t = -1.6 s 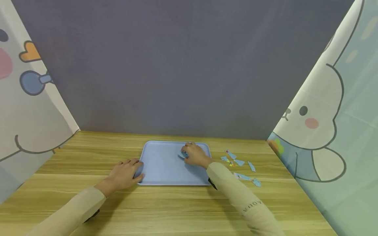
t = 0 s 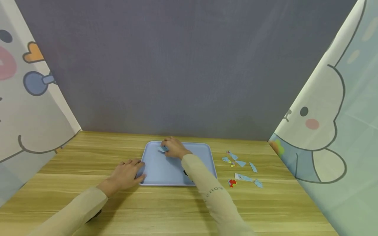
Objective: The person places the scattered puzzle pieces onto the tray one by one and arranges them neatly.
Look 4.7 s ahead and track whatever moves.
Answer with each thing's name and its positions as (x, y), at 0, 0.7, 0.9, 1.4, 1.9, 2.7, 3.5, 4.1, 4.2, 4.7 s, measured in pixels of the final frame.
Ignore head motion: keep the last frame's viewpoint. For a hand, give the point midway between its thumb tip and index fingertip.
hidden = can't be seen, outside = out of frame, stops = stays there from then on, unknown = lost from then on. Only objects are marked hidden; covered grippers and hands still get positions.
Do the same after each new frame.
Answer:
right hand: (160, 152) (157, 153) (156, 153) (159, 153) (165, 154) (177, 160) (195, 161) (208, 160) (211, 160) (221, 161)

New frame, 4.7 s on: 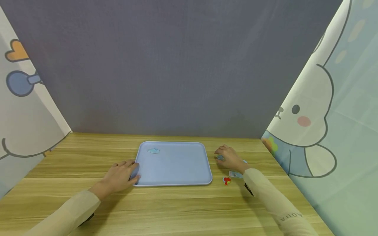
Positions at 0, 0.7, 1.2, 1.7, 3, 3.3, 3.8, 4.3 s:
blue puzzle piece with yellow figure: (221, 159) (221, 159) (221, 159) (223, 159) (220, 158) (218, 157) (211, 156) (200, 158)
right hand: (216, 160) (224, 163) (225, 165) (226, 166) (224, 163) (222, 162) (214, 161) (204, 162)

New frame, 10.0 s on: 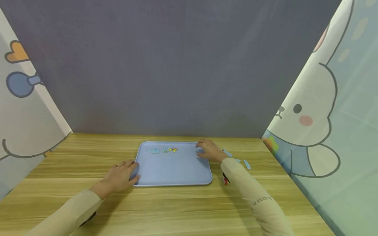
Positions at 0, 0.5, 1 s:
right hand: (196, 153) (206, 152) unknown

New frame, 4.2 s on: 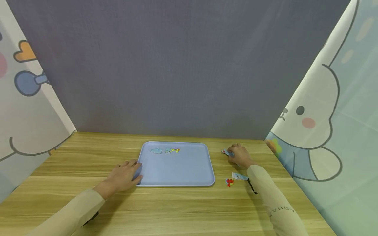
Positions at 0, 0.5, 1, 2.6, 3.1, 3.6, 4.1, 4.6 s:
blue puzzle piece with red spot: hidden (224, 153) (215, 152) (192, 151) stops

